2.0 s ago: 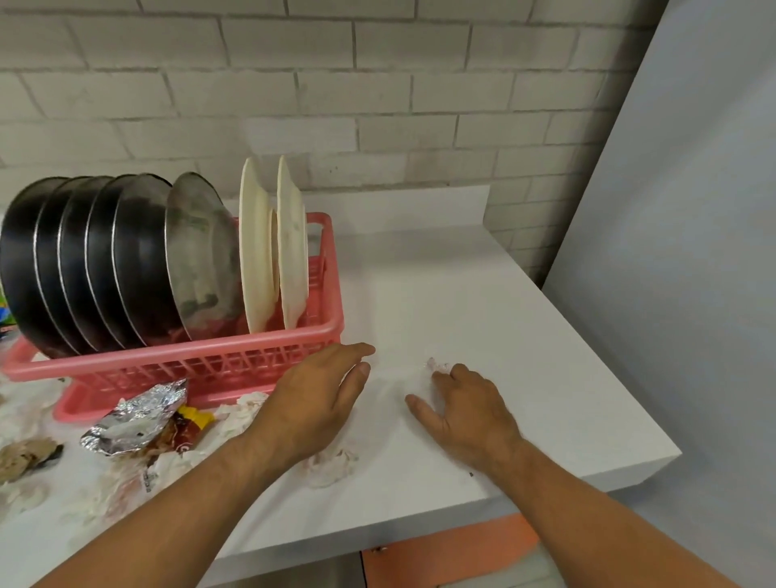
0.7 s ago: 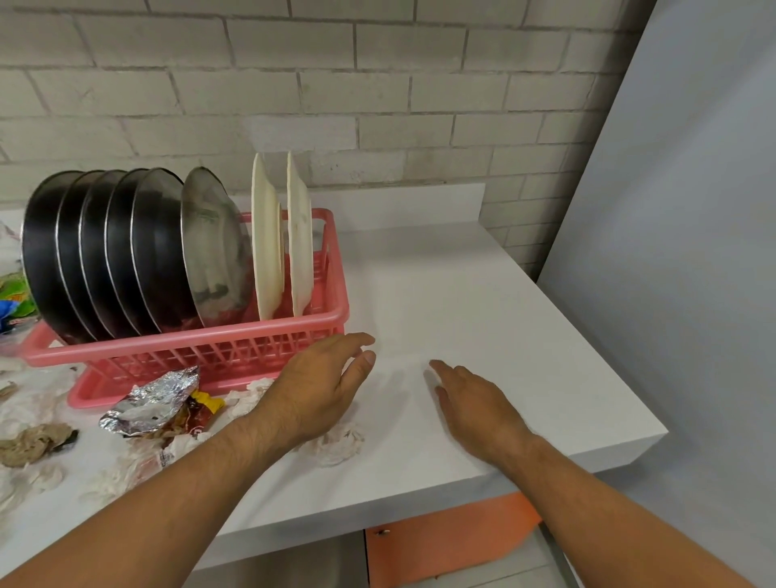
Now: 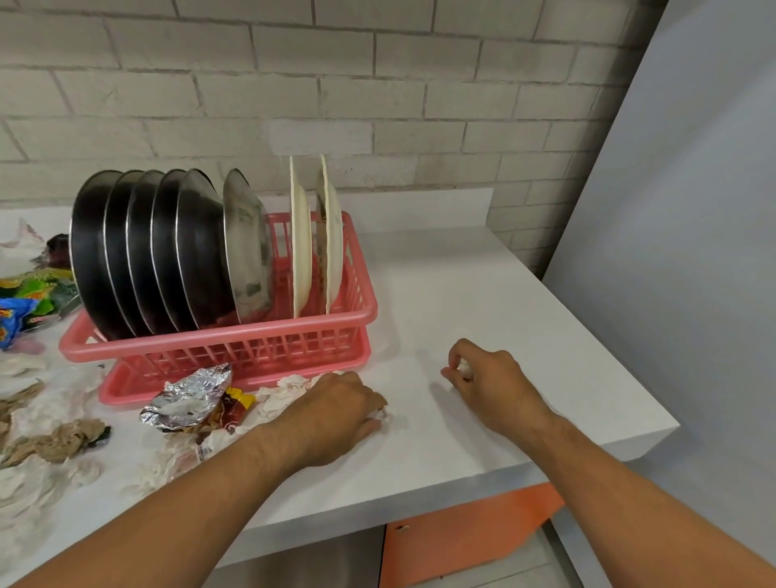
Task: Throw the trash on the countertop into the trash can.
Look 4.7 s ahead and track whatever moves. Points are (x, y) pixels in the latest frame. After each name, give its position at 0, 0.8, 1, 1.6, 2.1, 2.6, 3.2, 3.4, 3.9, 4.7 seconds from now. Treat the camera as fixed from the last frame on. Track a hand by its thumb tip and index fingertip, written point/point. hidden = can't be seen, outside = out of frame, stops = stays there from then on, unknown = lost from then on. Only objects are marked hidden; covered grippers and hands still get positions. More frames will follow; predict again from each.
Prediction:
clear plastic bag with pink edge: (463, 367) hidden hidden hidden (382, 499) hidden hidden hidden hidden hidden
small stained tissue wad: (377, 415) (319, 319) hidden hidden hidden hidden hidden hidden hidden hidden
left hand: (384, 417)/(380, 414) (327, 310)/(337, 328) (312, 330)/(317, 357) (256, 345)/(257, 379) (262, 537)/(243, 585) outside outside outside outside outside
right hand: (447, 367)/(457, 374) (336, 390)/(362, 377) (356, 396)/(369, 393) (371, 393)/(368, 397) (317, 546)/outside outside outside outside outside outside

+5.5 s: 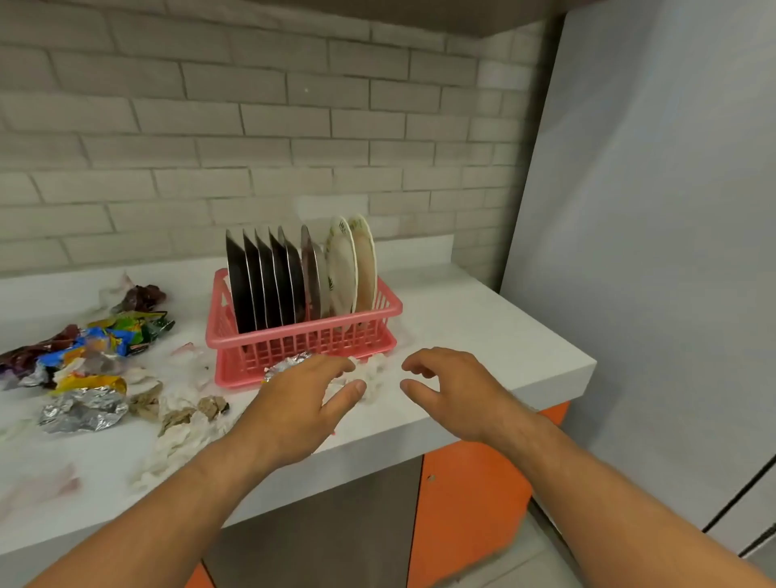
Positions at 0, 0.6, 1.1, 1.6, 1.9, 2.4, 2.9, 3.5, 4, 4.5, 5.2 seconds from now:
crumpled white tissue: (373, 369) (373, 369) (373, 369) (370, 370) (402, 347) hidden hidden hidden hidden hidden hidden
crumpled white tissue: (355, 382) (355, 382) (355, 382) (355, 382) (355, 382) (355, 382) (360, 383) (364, 383) (412, 344) (410, 379) hidden
left hand: (364, 381)/(360, 362) (298, 313)/(305, 311) (306, 330)/(310, 326) (349, 336)/(353, 329) (366, 333)/(369, 330) (385, 341)/(383, 336) (398, 351)/(400, 346) (350, 326)/(362, 337) (351, 324)/(352, 329) (360, 332)/(353, 348) (365, 337)/(355, 354)
right hand: (403, 378)/(400, 361) (358, 332)/(355, 322) (379, 347)/(373, 336) (376, 359)/(369, 358) (418, 325)/(403, 325) (426, 355)/(420, 352) (423, 348)/(435, 366) (374, 378)/(383, 382) (409, 321)/(414, 324) (391, 371)/(403, 371) (366, 371)/(381, 358)

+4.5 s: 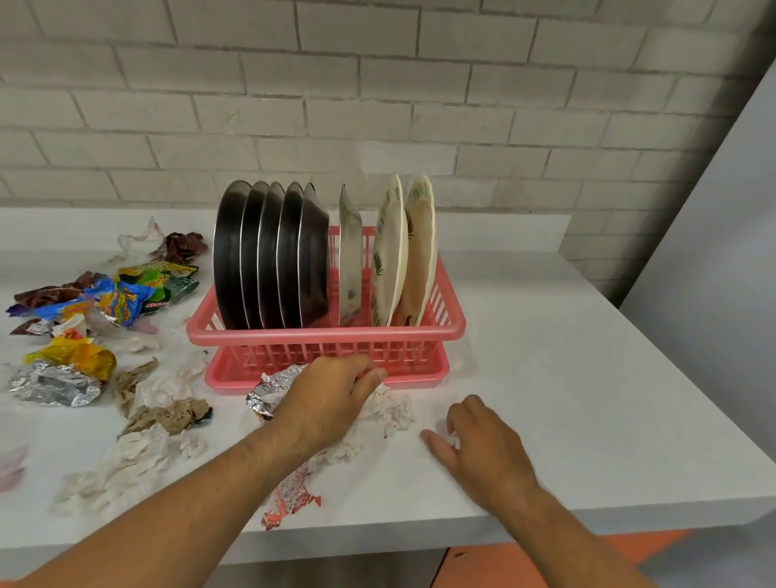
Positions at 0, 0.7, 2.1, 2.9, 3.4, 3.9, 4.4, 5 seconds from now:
left hand: (384, 367)/(371, 387) (392, 375)/(374, 395) outside outside outside outside outside (247, 561)/(255, 559)
right hand: (424, 428)/(445, 426) (385, 424)/(416, 400) outside outside outside outside outside (353, 555)/(362, 520)

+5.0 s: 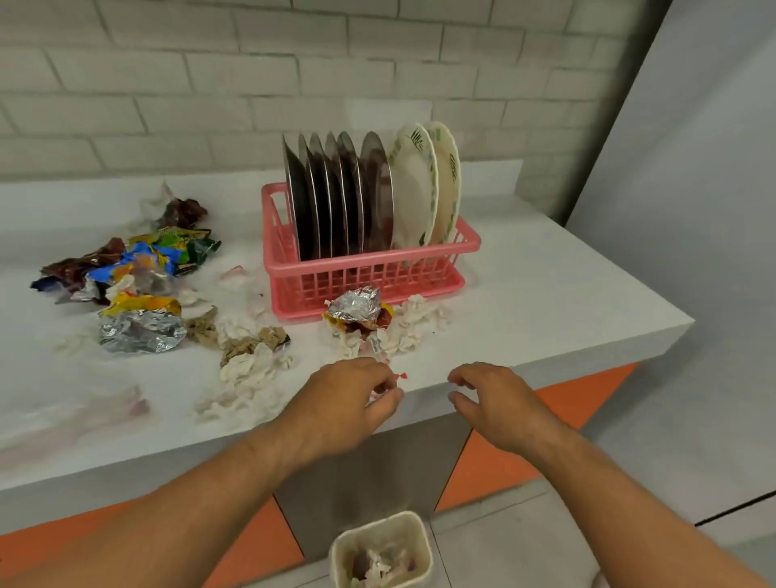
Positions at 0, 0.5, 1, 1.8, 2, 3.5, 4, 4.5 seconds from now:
white tissue wad: (412, 323) (412, 323) (416, 303) (424, 266) hidden hidden hidden hidden
left hand: (402, 387)/(398, 393) (435, 328)/(427, 325) (443, 299)/(423, 287) (437, 254)/(431, 272) (425, 254)/(409, 286) (371, 522)/(340, 553) (368, 544)/(353, 566) (396, 552)/(392, 557)
right hand: (452, 388)/(446, 373) (441, 315)/(436, 293) (498, 306)/(482, 297) (473, 292)/(490, 317) (450, 306)/(441, 311) (413, 520)/(419, 543) (371, 557)/(376, 558) (401, 556)/(403, 559)

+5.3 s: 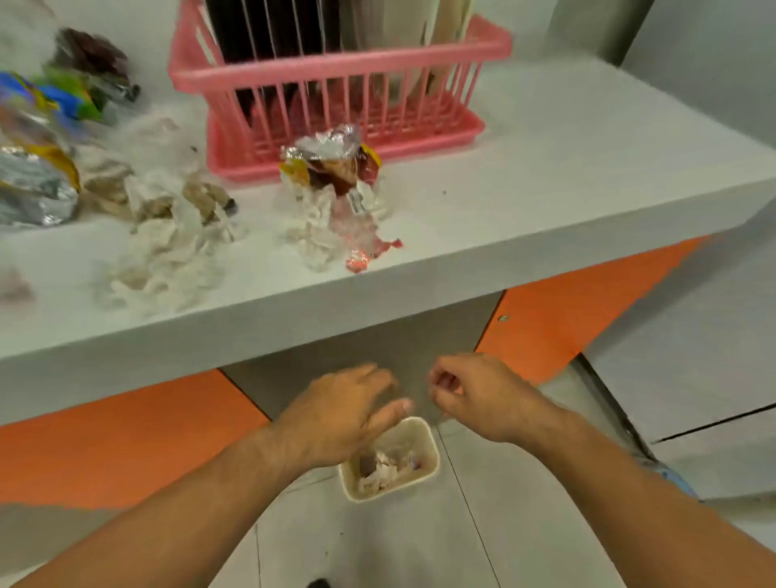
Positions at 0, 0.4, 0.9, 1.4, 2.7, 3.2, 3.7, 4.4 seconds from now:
silver and yellow foil wrapper: (330, 159) (330, 159) (330, 159) (340, 157) (379, 125) (357, 119) (325, 166) (287, 143)
small white tissue scrap: (376, 201) (376, 201) (376, 201) (376, 201) (453, 182) hidden hidden hidden
clear wrapper with red print: (360, 233) (360, 233) (360, 233) (360, 233) (360, 233) (360, 233) (364, 228) (392, 205)
left hand: (413, 404)/(400, 389) (338, 242)/(341, 234) (274, 199)/(288, 183) (349, 108)/(319, 81) (382, 58)/(375, 97) (350, 33)/(344, 76) (267, 85)/(278, 137) (274, 91)/(255, 103)
right hand: (432, 390)/(431, 391) (404, 236)/(409, 234) (379, 184)/(379, 165) (422, 153)/(393, 140) (458, 148)/(454, 154) (435, 149)/(403, 153) (342, 220)/(380, 188) (389, 190)/(407, 201)

